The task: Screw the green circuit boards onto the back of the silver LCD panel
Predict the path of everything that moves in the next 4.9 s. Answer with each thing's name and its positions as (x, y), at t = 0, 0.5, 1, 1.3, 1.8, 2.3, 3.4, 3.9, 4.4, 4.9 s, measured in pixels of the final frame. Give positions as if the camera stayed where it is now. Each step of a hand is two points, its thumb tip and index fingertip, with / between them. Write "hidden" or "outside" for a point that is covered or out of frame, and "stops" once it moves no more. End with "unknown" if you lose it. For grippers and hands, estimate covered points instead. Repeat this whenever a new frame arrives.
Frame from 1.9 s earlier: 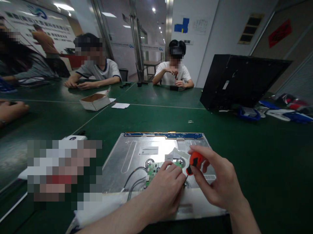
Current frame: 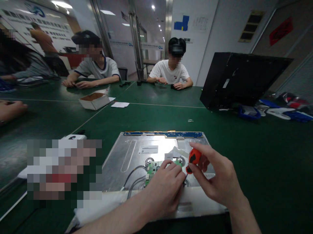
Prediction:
orange and black screwdriver: (193, 161) (195, 161) (195, 162) (197, 163) (195, 161) (197, 162) (193, 159) (197, 162) (194, 161) (199, 162)
right hand: (193, 166)/(190, 146) (195, 167)/(192, 149) (197, 167)/(191, 149) (192, 168)/(191, 154) (196, 166)/(192, 150) (193, 167)/(196, 154) (198, 165)/(192, 151) (196, 168)/(197, 153) (195, 165)/(194, 154) (194, 167)/(200, 153)

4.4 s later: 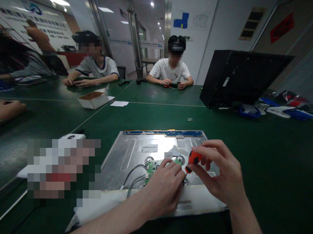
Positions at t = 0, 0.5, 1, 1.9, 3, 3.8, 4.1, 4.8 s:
orange and black screwdriver: (193, 161) (198, 161) (191, 159) (198, 160) (196, 161) (194, 161) (200, 162) (199, 163)
right hand: (194, 164)/(193, 153) (193, 166)/(199, 152) (194, 165)/(192, 150) (192, 165)/(198, 152) (195, 166)/(195, 153) (198, 168)/(193, 153) (194, 168)/(200, 154) (192, 169)/(196, 154)

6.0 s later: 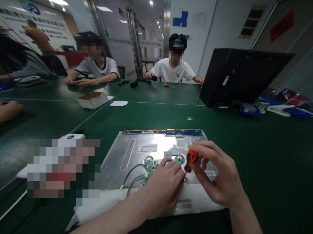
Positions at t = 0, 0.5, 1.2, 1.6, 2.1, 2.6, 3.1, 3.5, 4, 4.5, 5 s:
right hand: (195, 167)/(189, 151) (193, 167)/(198, 152) (192, 167)/(197, 152) (194, 166)/(190, 151) (193, 167)/(193, 151) (192, 166)/(195, 152) (190, 170)/(195, 155) (193, 169)/(192, 153) stops

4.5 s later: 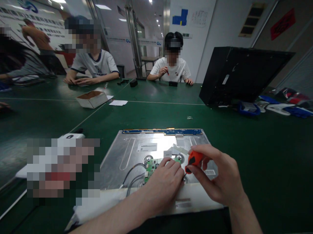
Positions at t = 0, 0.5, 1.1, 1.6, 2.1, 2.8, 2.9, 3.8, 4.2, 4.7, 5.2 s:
orange and black screwdriver: (193, 161) (193, 162) (195, 162) (196, 162) (194, 163) (200, 161) (200, 161) (235, 166) (194, 169) (206, 161) (217, 155)
silver LCD panel with green circuit board: (156, 166) (156, 166) (156, 166) (156, 166) (156, 166) (156, 166) (156, 166) (156, 166) (156, 167) (170, 164) (198, 160)
left hand: (182, 180)/(184, 177) (184, 180)/(185, 177) (183, 180)/(185, 177) (184, 179)/(185, 176) (184, 179)/(184, 178) (182, 182)/(185, 178) (183, 182)/(185, 179) (167, 164)/(166, 151) (106, 181)/(112, 163) (120, 181)/(128, 159) (160, 179)/(158, 157)
right hand: (192, 167)/(191, 151) (191, 169)/(190, 152) (194, 169)/(192, 152) (196, 169)/(191, 151) (193, 169)/(188, 151) (198, 167)/(197, 149) (198, 167)/(196, 150) (232, 172)/(235, 150) (189, 167)/(190, 174) (197, 160)/(195, 162) (213, 154)/(213, 153)

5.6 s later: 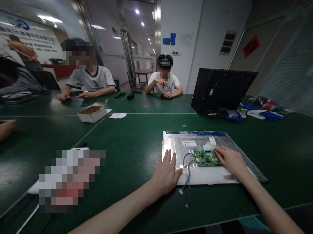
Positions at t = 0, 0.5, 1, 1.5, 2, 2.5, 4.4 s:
orange and black screwdriver: (217, 151) (229, 153) (242, 154) (245, 158) (225, 144) (230, 145) (246, 146)
silver LCD panel with green circuit board: (205, 155) (211, 152) (217, 151) (218, 149) (223, 147) (230, 148) (240, 145)
left hand: (181, 169)/(175, 155) (189, 165)/(182, 151) (196, 161)/(188, 149) (198, 160)/(189, 148) (202, 160)/(199, 152) (211, 184)/(209, 163) (228, 175)/(214, 153)
right hand: (216, 152)/(213, 151) (225, 152)/(222, 151) (234, 153)/(232, 152) (238, 157)/(234, 157) (218, 145)/(219, 146) (224, 145)/(224, 147) (238, 146)/(239, 148)

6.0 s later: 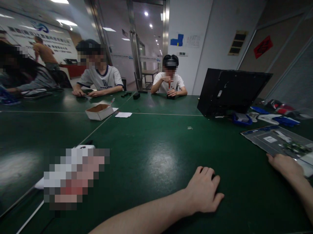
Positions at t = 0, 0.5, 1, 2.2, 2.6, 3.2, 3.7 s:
silver LCD panel with green circuit board: (288, 145) (250, 161) (203, 169) (164, 167) (164, 163) (164, 166) (162, 165)
left hand: (227, 198)/(221, 179) (206, 173)/(203, 161) (178, 155)/(181, 150) (145, 151)/(146, 147) (144, 152)/(146, 147) (147, 154)/(146, 148) (146, 156)/(144, 149)
right hand: (264, 148)/(273, 164) (211, 177)/(215, 176) (144, 218)/(155, 199) (192, 154)/(187, 150) (189, 156)/(187, 150) (188, 164)/(189, 149) (197, 157)/(194, 146)

